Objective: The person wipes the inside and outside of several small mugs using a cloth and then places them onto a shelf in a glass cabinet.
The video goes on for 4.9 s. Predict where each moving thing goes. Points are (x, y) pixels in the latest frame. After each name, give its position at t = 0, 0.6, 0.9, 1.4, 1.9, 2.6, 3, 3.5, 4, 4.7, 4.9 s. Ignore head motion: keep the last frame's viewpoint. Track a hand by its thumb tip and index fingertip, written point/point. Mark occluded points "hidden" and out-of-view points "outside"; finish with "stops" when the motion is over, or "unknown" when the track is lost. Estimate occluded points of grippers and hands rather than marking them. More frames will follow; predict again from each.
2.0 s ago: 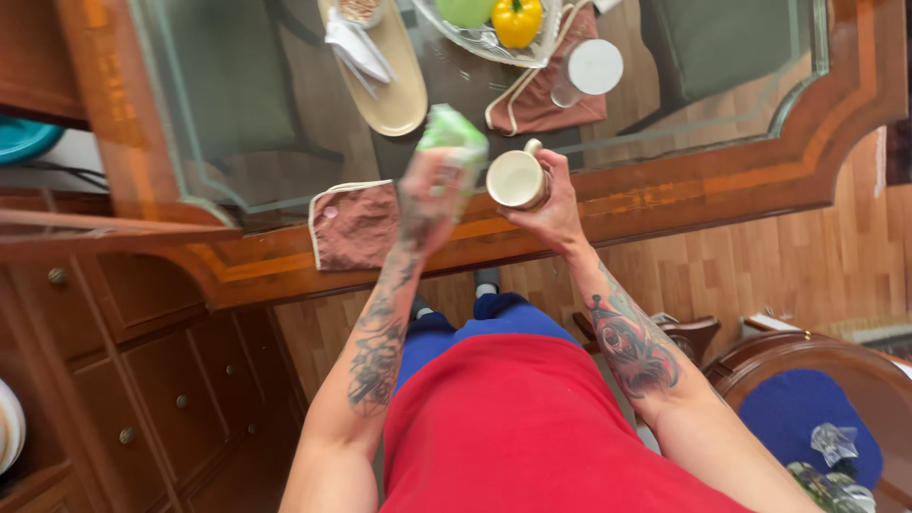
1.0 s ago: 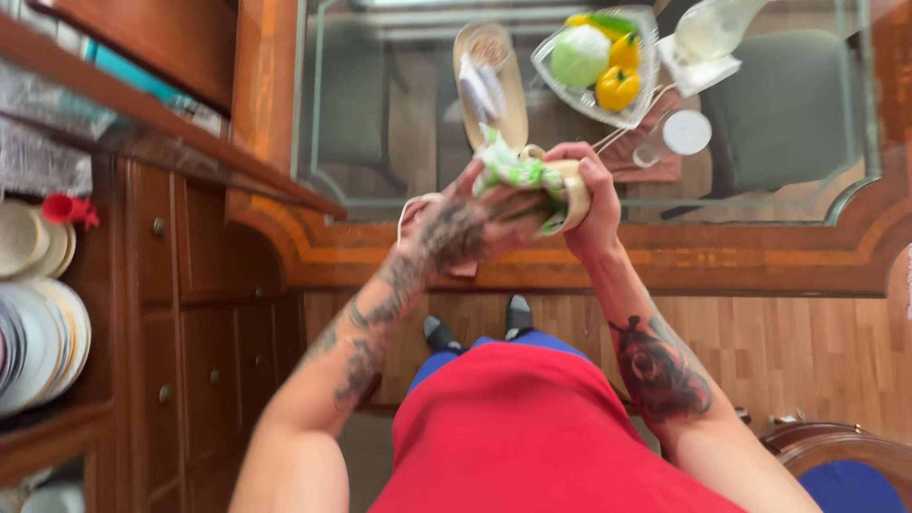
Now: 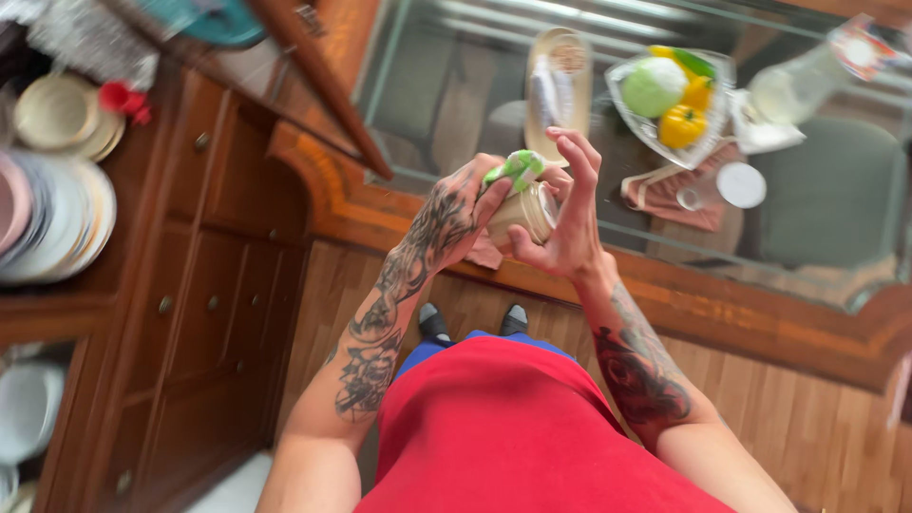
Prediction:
small cream mug: (523, 217) (450, 211) (440, 226) (480, 151) (513, 191) hidden hidden hidden hidden (564, 199) (559, 188)
green and white striped cloth: (514, 172) (418, 233) (426, 240) (464, 178) (474, 132) (578, 165) (577, 167) (586, 158) (576, 153) (597, 149) (582, 137)
left hand: (510, 186)/(520, 157) (469, 262)/(440, 219) (403, 212)/(438, 208) (504, 186)/(485, 171) (431, 102)/(483, 122) (580, 222)/(601, 184) (571, 203)/(592, 172) (584, 193)/(595, 145) (582, 204)/(584, 163) (591, 148)/(587, 158) (564, 124)/(588, 137)
right hand: (511, 226)/(568, 143) (460, 212)/(439, 181) (451, 239)/(439, 199) (513, 140)/(482, 131) (541, 184)/(527, 162) (598, 181)/(582, 159) (596, 186)/(578, 172) (593, 167)/(569, 166) (626, 160)/(587, 161) (593, 182)/(557, 187) (599, 174)/(555, 172)

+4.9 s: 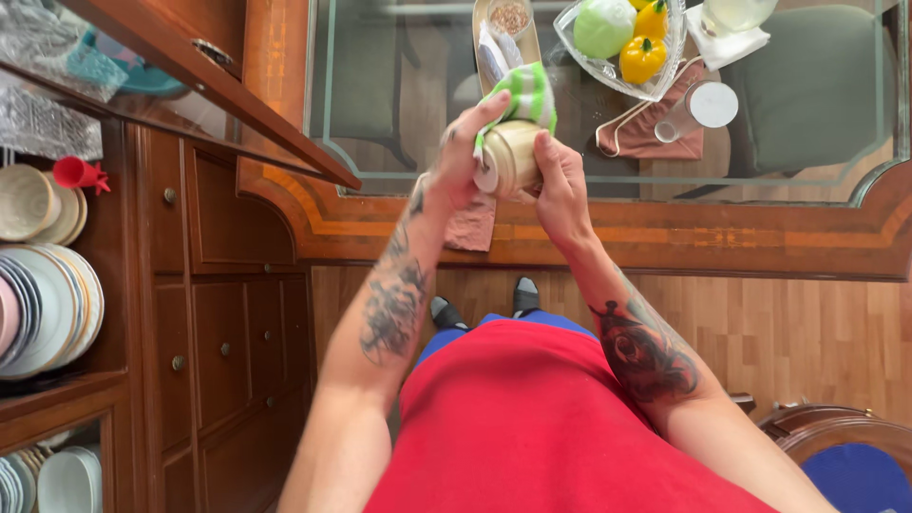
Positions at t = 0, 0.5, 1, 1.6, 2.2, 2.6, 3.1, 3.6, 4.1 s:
small cream mug: (512, 158) (526, 166) (549, 172) (569, 151) (564, 158) (529, 175) (542, 190) (554, 203) (540, 172)
green and white striped cloth: (522, 100) (494, 120) (532, 128) (528, 146) (464, 138) (512, 113) (558, 153) (538, 161) (510, 139)
left hand: (498, 91)/(528, 98) (459, 109)/(500, 110) (528, 129)/(528, 107) (546, 170)/(520, 121) (437, 145)/(475, 119) (460, 118)/(546, 114) (584, 204)/(589, 146) (542, 172)/(550, 176) (518, 139)/(523, 166)
right hand: (547, 133)/(504, 142) (574, 119)/(559, 133) (586, 96)/(568, 120) (635, 117)/(601, 156) (631, 112)/(604, 157) (564, 166)/(558, 190) (631, 133)/(562, 139) (654, 118)/(596, 189) (570, 131)/(543, 137)

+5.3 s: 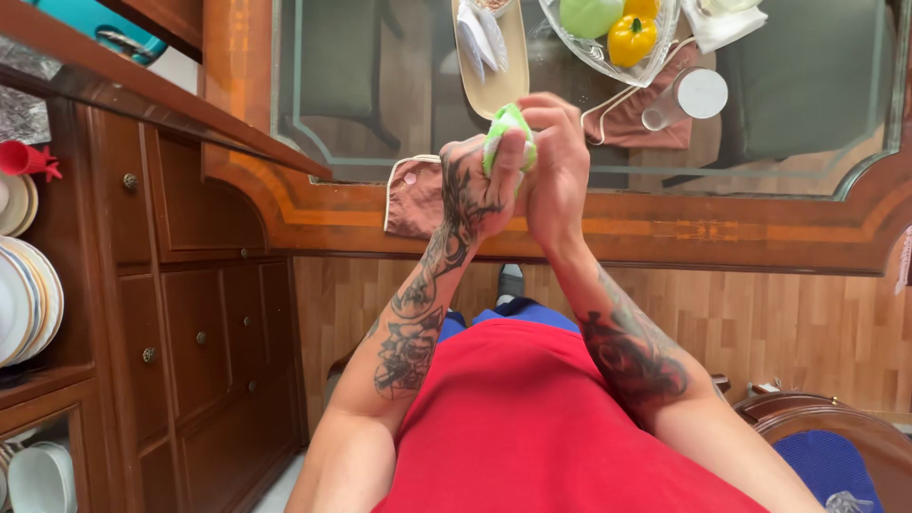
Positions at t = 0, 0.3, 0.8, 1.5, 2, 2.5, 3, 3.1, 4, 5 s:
small cream mug: (524, 185) (567, 190) (604, 134) (608, 176) (642, 227) (755, 379) (736, 239) (703, 211) (574, 153) (107, 399)
green and white striped cloth: (509, 138) (548, 144) (535, 144) (532, 186) stops
brown cloth with cream trim: (415, 197) (415, 197) (415, 197) (415, 197) (699, 158) (877, 475) outside outside (551, 128) (53, 510)
left hand: (520, 132)/(522, 149) (550, 133)/(568, 132) (539, 139)/(566, 135) (476, 222)/(466, 192) (592, 210)/(604, 198) (713, 394)/(719, 378) (737, 236)/(696, 247) (734, 181)/(721, 201) (504, 95)/(509, 81) (44, 473)/(101, 381)
right hand: (548, 127)/(516, 118) (600, 117)/(556, 124) (564, 158)/(607, 110) (644, 155)/(614, 148) (703, 215)/(656, 201) (793, 420)/(787, 368) (752, 255)/(741, 229) (745, 220)/(727, 191) (615, 121)/(579, 108) (129, 413)/(69, 399)

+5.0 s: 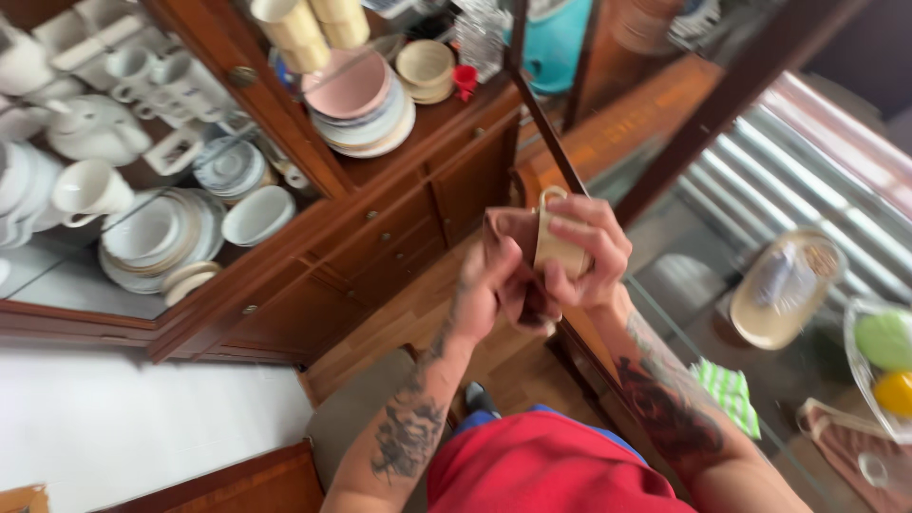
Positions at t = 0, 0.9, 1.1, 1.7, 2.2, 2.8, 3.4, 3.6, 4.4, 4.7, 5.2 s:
small cream mug: (561, 239) (500, 188) (497, 178) (497, 193) (500, 201) (503, 210) (523, 203) (519, 208) (572, 260) (650, 301) (806, 384)
brown cloth with cream trim: (516, 259) (466, 201) (484, 203) (462, 190) (527, 170) (441, 177) (474, 219) (453, 217) (535, 247) (603, 281) (673, 311)
left hand: (499, 236)/(533, 224) (511, 198)/(493, 186) (480, 182)/(463, 156) (436, 145)/(464, 152) (548, 202)/(545, 163) (438, 150)/(443, 148) (457, 211)/(453, 199) (458, 207)/(471, 213) (555, 240)/(549, 235) (626, 282)/(622, 283) (683, 319)/(679, 297)
right hand: (547, 255)/(556, 221) (523, 171)/(492, 171) (500, 169)/(486, 159) (519, 173)/(492, 167) (540, 160)/(510, 154) (525, 162)/(498, 176) (548, 159)/(518, 171) (544, 162)/(516, 175) (610, 230)/(592, 237) (696, 282)/(663, 283) (852, 375)/(806, 362)

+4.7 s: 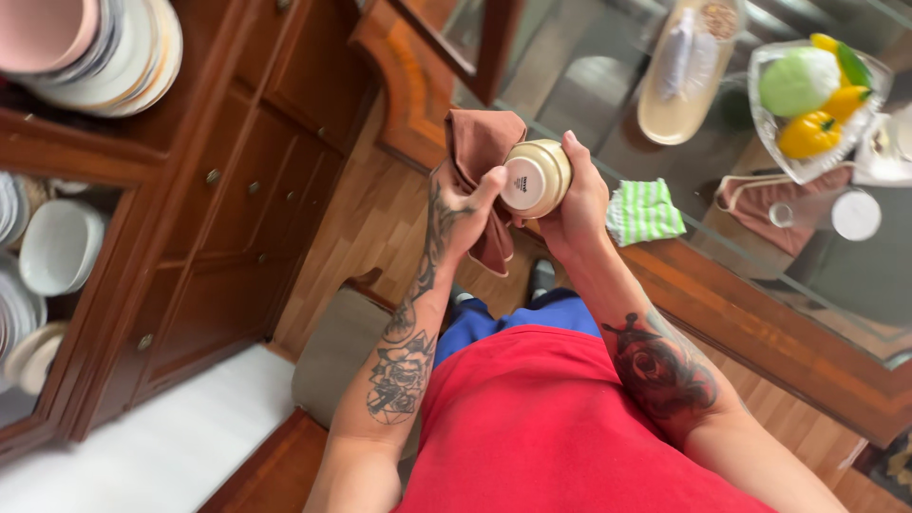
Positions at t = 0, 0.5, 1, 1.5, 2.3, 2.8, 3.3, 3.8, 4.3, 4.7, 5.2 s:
small cream mug: (533, 178) (710, 192) (769, 215) (742, 229) (693, 184) (711, 190) (714, 193) (713, 190) (715, 201) (707, 201) (711, 215)
green and white striped cloth: (644, 211) (644, 211) (644, 211) (651, 212) (659, 213) (657, 228) (664, 227) (614, 227) (703, 258) (630, 218) (655, 203)
brown cloth with cream trim: (482, 168) (575, 150) (559, 166) stops
left hand: (498, 171)/(498, 169) (586, 158)/(575, 136) (625, 214)/(612, 212) (645, 220)/(637, 217) (696, 174)/(687, 144) (693, 180)/(700, 154) (689, 183)/(694, 155) (719, 198)/(717, 186) (743, 198)/(745, 191) (752, 206)/(742, 200) (679, 153)/(655, 155)
right hand: (574, 138)/(542, 149) (752, 163)/(707, 169) (810, 195)/(772, 195) (782, 206)/(746, 206) (744, 154)/(705, 152) (774, 159)/(725, 157) (773, 161)/(731, 157) (764, 163)/(725, 161) (758, 173)/(719, 170) (748, 171)/(711, 173) (754, 186)/(715, 193)

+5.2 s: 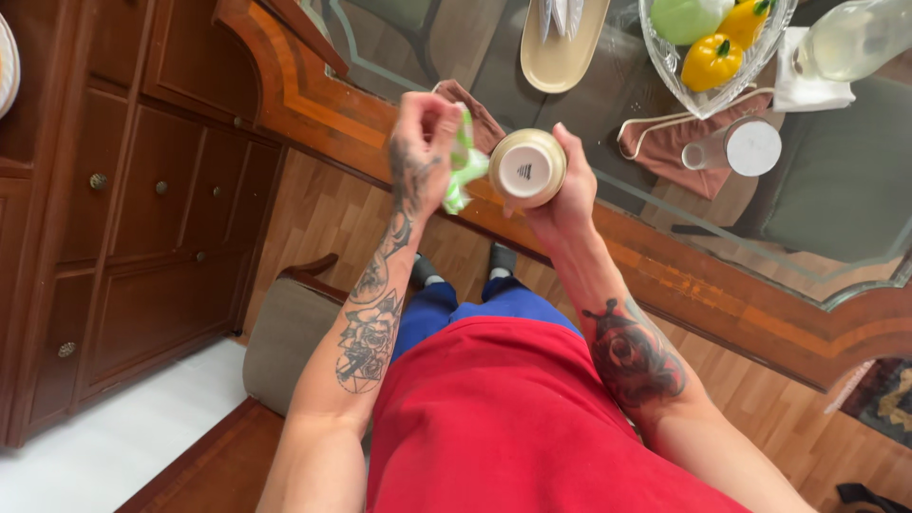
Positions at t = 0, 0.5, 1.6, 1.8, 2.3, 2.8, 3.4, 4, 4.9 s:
small cream mug: (527, 168) (592, 181) (511, 196) (523, 195) (553, 191) (585, 188) (612, 163) (600, 164) (582, 176)
green and white striped cloth: (462, 161) (549, 159) (391, 238) (504, 118) (588, 131) (606, 135) (614, 121) (508, 195) (549, 158)
left hand: (455, 103)/(447, 109) (552, 156)/(545, 140) (378, 211)/(386, 204) (513, 207)/(511, 179) (573, 165)/(570, 128) (593, 146)/(595, 135) (588, 164)/(583, 126) (513, 246)/(530, 227) (557, 189)/(545, 152)
right hand: (565, 131)/(526, 143) (635, 157)/(599, 159) (536, 162)/(515, 174) (555, 164)/(540, 153) (603, 135)/(583, 130) (613, 151)/(583, 148) (619, 124)/(599, 117) (635, 143)/(603, 141) (622, 154)/(598, 156)

